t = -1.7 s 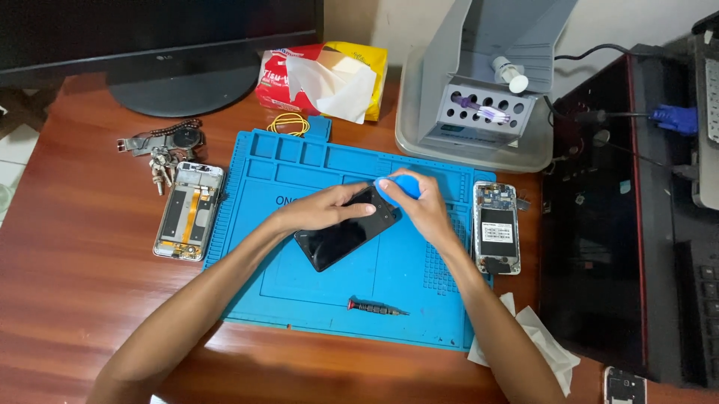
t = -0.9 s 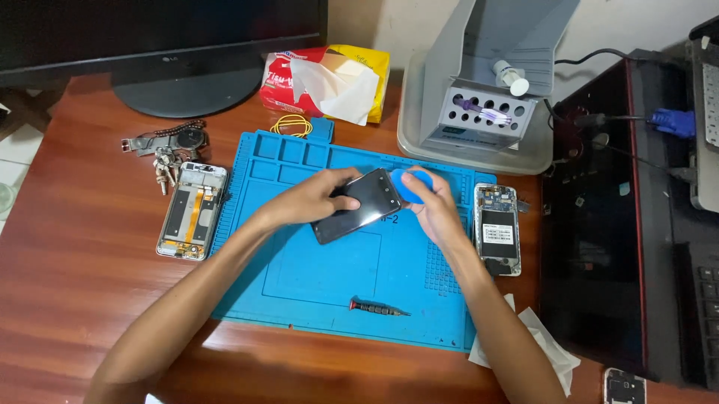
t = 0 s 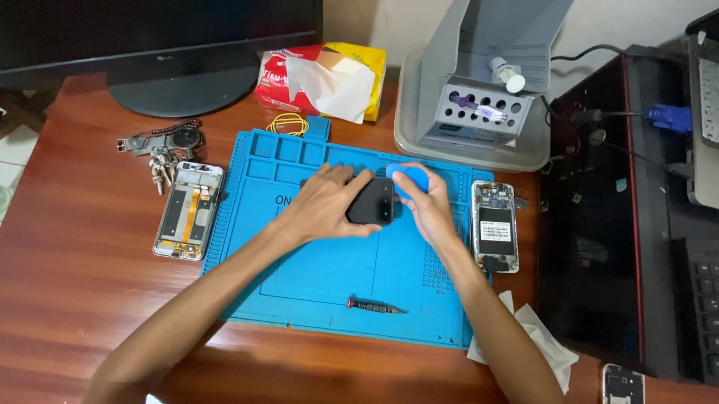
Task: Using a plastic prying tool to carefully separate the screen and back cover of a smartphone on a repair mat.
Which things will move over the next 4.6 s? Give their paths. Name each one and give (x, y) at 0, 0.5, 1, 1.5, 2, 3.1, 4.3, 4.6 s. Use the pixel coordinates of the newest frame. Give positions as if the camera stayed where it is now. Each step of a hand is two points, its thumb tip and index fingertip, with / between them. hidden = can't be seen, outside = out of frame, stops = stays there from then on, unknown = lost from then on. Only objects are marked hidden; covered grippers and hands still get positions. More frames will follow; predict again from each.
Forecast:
left hand: (377, 231)/(371, 177) (374, 222)/(371, 169) (377, 221)/(367, 172) (376, 236)/(375, 182) (373, 250)/(370, 197) (375, 226)/(348, 174) (368, 235)/(354, 175) (369, 236)/(354, 175)
right hand: (393, 173)/(392, 169) (391, 173)/(392, 166) (387, 174)/(386, 171) (390, 187)/(389, 185) (381, 196)/(379, 194) (393, 180)/(392, 178) (384, 198)/(386, 198) (388, 192)/(386, 195)

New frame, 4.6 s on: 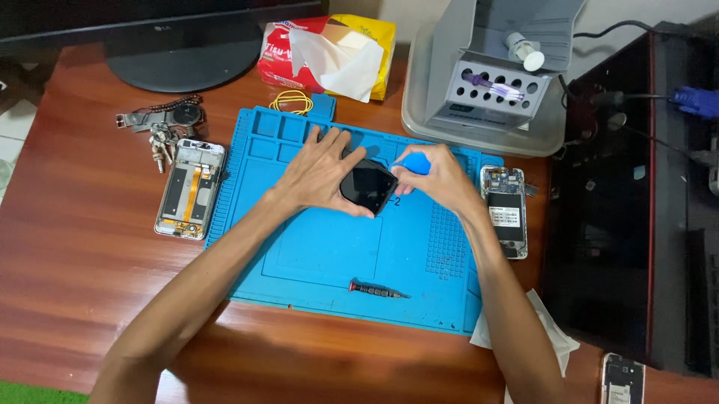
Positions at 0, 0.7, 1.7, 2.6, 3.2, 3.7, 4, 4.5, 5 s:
black smartphone: (356, 180) (360, 178) (357, 178) (357, 182) (358, 182) (347, 138) (348, 131) (349, 133) (342, 141)
blue plastic prying tool: (412, 164) (415, 171) (414, 162) (419, 156) (422, 154) (395, 152) (404, 156) (408, 155) (379, 190)
left hand: (373, 218)/(360, 156) (376, 221)/(355, 169) (376, 214)/(353, 157) (377, 219)/(384, 157) (383, 186)/(387, 171) (323, 120)/(322, 124) (327, 110)/(324, 104) (321, 106)/(330, 105) (325, 117)/(349, 117)
right hand: (395, 174)/(393, 177) (396, 174)/(397, 167) (393, 164)/(393, 161) (401, 153)/(400, 148) (404, 150)/(401, 139) (381, 162)/(382, 128) (378, 167)/(381, 157) (381, 164)/(385, 159) (348, 192)/(358, 166)

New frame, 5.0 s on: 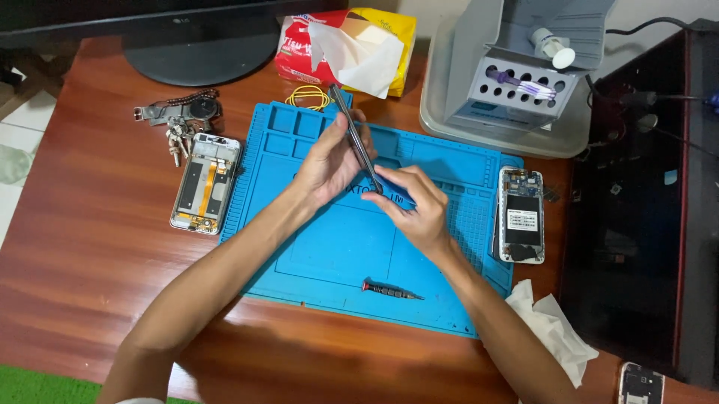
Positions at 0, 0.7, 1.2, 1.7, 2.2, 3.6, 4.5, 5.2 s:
black smartphone: (357, 139) (361, 123) (375, 197) (369, 169) (373, 160) (376, 161) (387, 165) (386, 171)
blue plastic prying tool: (395, 191) (416, 169) (432, 153) (427, 158) (420, 163) (422, 167) (431, 169) (438, 167)
left hand: (341, 114)/(365, 115) (356, 114)/(359, 100) (368, 192)/(387, 171) (374, 160)/(381, 143) (398, 170)/(376, 128) (397, 173)/(361, 124) (402, 180)/(370, 130) (400, 181)/(374, 132)
right hand: (363, 191)/(374, 165) (385, 177)/(395, 169) (412, 150)/(412, 144) (427, 149)/(410, 151) (410, 156)/(406, 149) (405, 156)/(404, 156) (420, 151)/(416, 152) (422, 152)/(422, 151)

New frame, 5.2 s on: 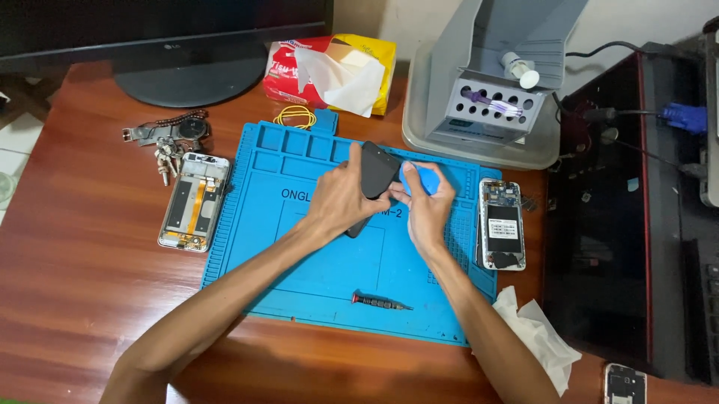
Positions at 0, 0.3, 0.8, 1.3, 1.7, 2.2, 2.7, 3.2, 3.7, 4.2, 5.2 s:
black smartphone: (372, 185) (369, 187) (348, 169) (347, 172) (346, 172) (345, 172) (344, 174) (352, 186) (352, 190) (354, 197) (369, 161)
blue plastic prying tool: (421, 180) (423, 181) (415, 183) (415, 181) (412, 182) (411, 182) (409, 183) (413, 179) (416, 177) (412, 176) (432, 168)
left hand: (386, 194)/(360, 148) (384, 198)/(362, 149) (373, 196)/(367, 143) (390, 194)/(372, 144) (390, 194)/(366, 140) (385, 191)/(356, 144) (385, 192)/(358, 150) (391, 211)/(368, 165) (392, 217)/(370, 171) (392, 227)/(373, 180) (389, 187)/(344, 116)
right hand: (406, 166)/(405, 165) (403, 170)/(403, 170) (397, 173)/(391, 173) (399, 174)/(398, 170) (393, 176)/(394, 172) (392, 178)/(391, 174) (393, 179)/(389, 176) (398, 170)/(394, 170) (395, 170)/(394, 170) (389, 171)/(390, 170) (414, 166)/(419, 154)

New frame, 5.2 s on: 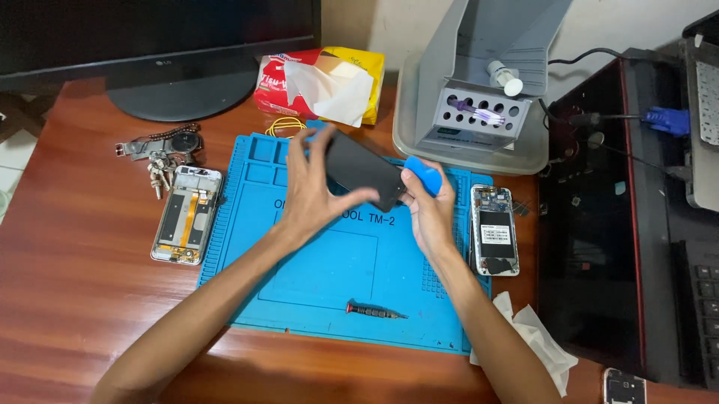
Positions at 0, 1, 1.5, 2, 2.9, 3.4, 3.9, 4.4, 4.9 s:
black smartphone: (361, 169) (348, 197) (349, 199) (343, 205) (353, 209) (345, 214) (346, 219) (347, 217) (351, 206)
blue plastic prying tool: (424, 175) (405, 187) (403, 190) (399, 192) (405, 187) (400, 187) (398, 186) (394, 183) (398, 175)
left hand: (380, 195)/(334, 126) (363, 173)/(348, 148) (372, 202)/(346, 162) (364, 219)/(356, 173) (375, 231)/(364, 186) (365, 239)/(360, 197) (366, 245)/(364, 197) (368, 245)/(366, 193) (369, 228)/(359, 181)
right hand: (405, 174)/(411, 161) (393, 178)/(389, 172) (386, 181)/(382, 177) (375, 189)/(376, 188) (385, 181)/(384, 184) (378, 188)/(380, 188) (375, 191)/(377, 191) (373, 177)/(375, 174) (387, 172)/(389, 154)

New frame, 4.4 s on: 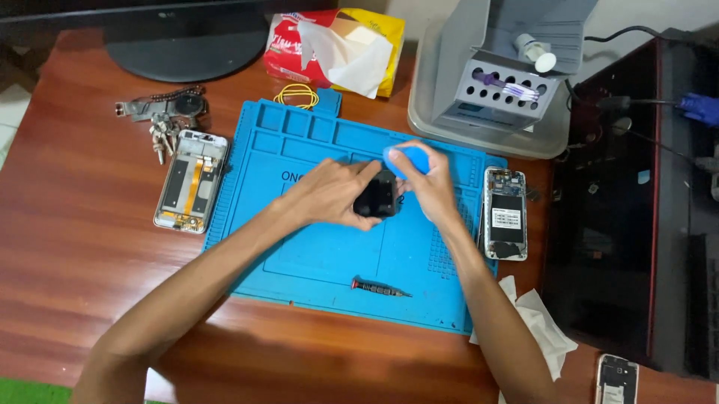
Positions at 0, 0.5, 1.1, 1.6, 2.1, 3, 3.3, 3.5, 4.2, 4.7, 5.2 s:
black smartphone: (356, 194) (361, 183) (362, 185) (357, 184) (361, 173) (371, 208) (373, 170) (366, 184) (363, 153) (375, 156) (373, 146)
blue plastic prying tool: (408, 160) (413, 153) (405, 165) (411, 162) (416, 150) (408, 165) (405, 153) (403, 145) (411, 141) (405, 156) (421, 148)
left hand: (377, 223)/(377, 170) (379, 207)/(371, 157) (378, 208)/(369, 159) (356, 180)/(354, 163) (339, 164)/(343, 161) (379, 176)/(372, 187) (369, 170)/(366, 172) (359, 176)/(355, 168) (335, 157)/(347, 141) (332, 138)/(359, 136) (350, 133)/(359, 124)
right hand: (388, 153)/(388, 150) (401, 149)/(404, 130) (388, 157)/(381, 161) (395, 155)/(394, 170) (408, 149)/(406, 166) (386, 166)/(388, 167) (413, 145)/(410, 152) (392, 159)/(395, 162) (395, 164)/(400, 160) (389, 165)/(390, 158) (400, 166)/(407, 157)

